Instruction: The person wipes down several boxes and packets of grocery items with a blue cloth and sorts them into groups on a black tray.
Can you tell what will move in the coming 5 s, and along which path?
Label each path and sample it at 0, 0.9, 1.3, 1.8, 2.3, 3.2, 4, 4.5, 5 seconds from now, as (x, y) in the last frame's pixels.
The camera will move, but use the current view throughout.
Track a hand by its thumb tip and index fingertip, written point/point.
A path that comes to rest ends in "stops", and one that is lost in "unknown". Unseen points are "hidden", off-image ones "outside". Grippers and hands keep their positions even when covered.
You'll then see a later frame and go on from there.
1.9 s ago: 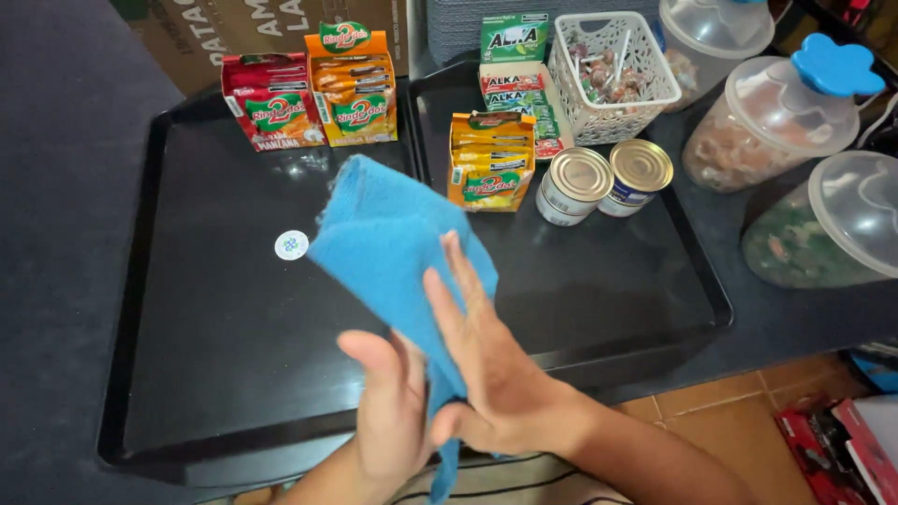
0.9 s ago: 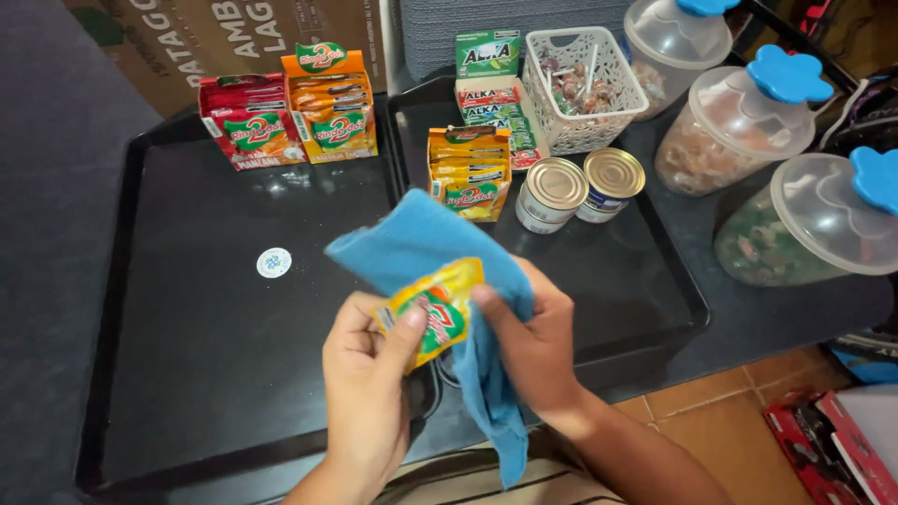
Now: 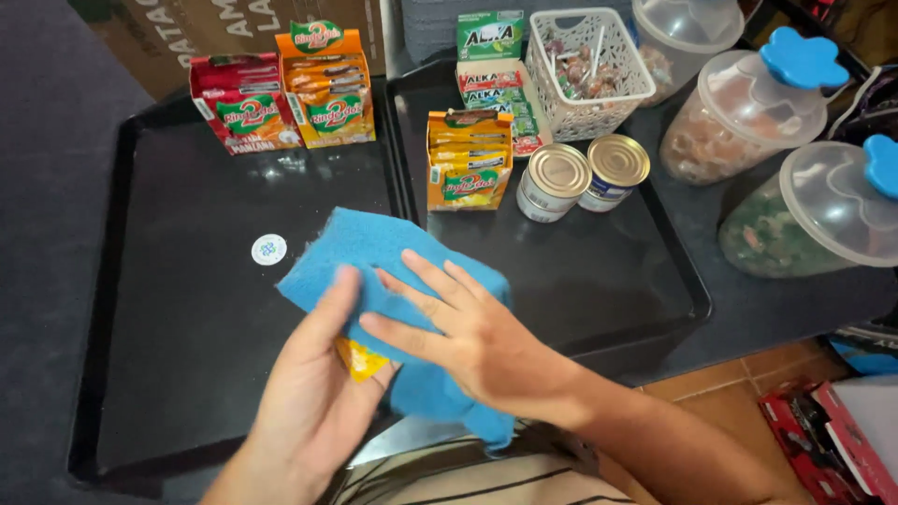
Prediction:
blue cloth: (400, 309) (468, 286) stops
yellow drink-mix sachet: (362, 356) (463, 108) hidden hidden hidden hidden hidden hidden hidden
left hand: (344, 279)/(390, 259) (435, 125)/(449, 106) (479, 180)/(468, 112) (473, 198)/(430, 89) (473, 192)/(427, 89) (471, 166)/(446, 177) (472, 184)/(456, 146) (463, 165)/(473, 142) (470, 170)/(462, 115)
right hand: (417, 340)/(371, 327) (455, 370)/(425, 304) (484, 280)/(471, 257) (481, 157)/(493, 142) (480, 121)/(490, 120) (484, 116)/(493, 120) (481, 140)/(484, 126) (482, 134)/(489, 131) (477, 125)/(476, 125)

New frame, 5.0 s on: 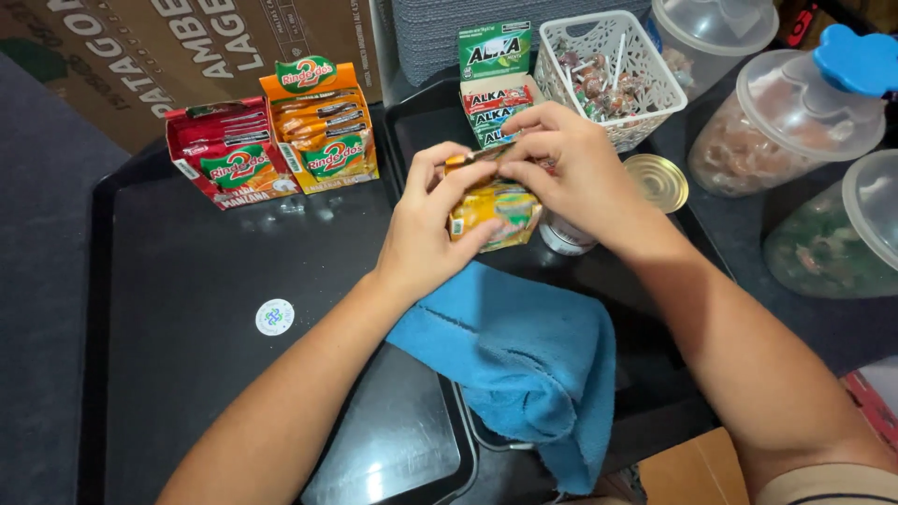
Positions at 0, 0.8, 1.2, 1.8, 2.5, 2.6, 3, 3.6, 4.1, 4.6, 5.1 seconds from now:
yellow Rinde dos sachet box: (494, 205) (512, 143) (494, 163) (479, 166) (482, 174) (489, 164) (451, 170) (480, 133) (484, 118) (37, 154) (130, 171)
left hand: (499, 220)/(488, 161) (350, 92)/(409, 71) (394, 103)/(499, 128) (376, 103)/(444, 122) (378, 92)/(426, 59) (401, 95)/(428, 77) (393, 82)/(408, 47) (425, 111)/(394, 27) (435, 218)/(417, 113) (50, 236)/outside (133, 212)/(102, 161)
right hand: (503, 167)/(502, 167) (556, 105)/(499, 107) (525, 115)/(482, 127) (508, 142)/(489, 122) (534, 144)/(459, 134) (543, 141)/(473, 127) (473, 217)/(441, 173) (469, 224)/(453, 152) (490, 230)/(461, 147) outside/(441, 477) outside/(465, 489)

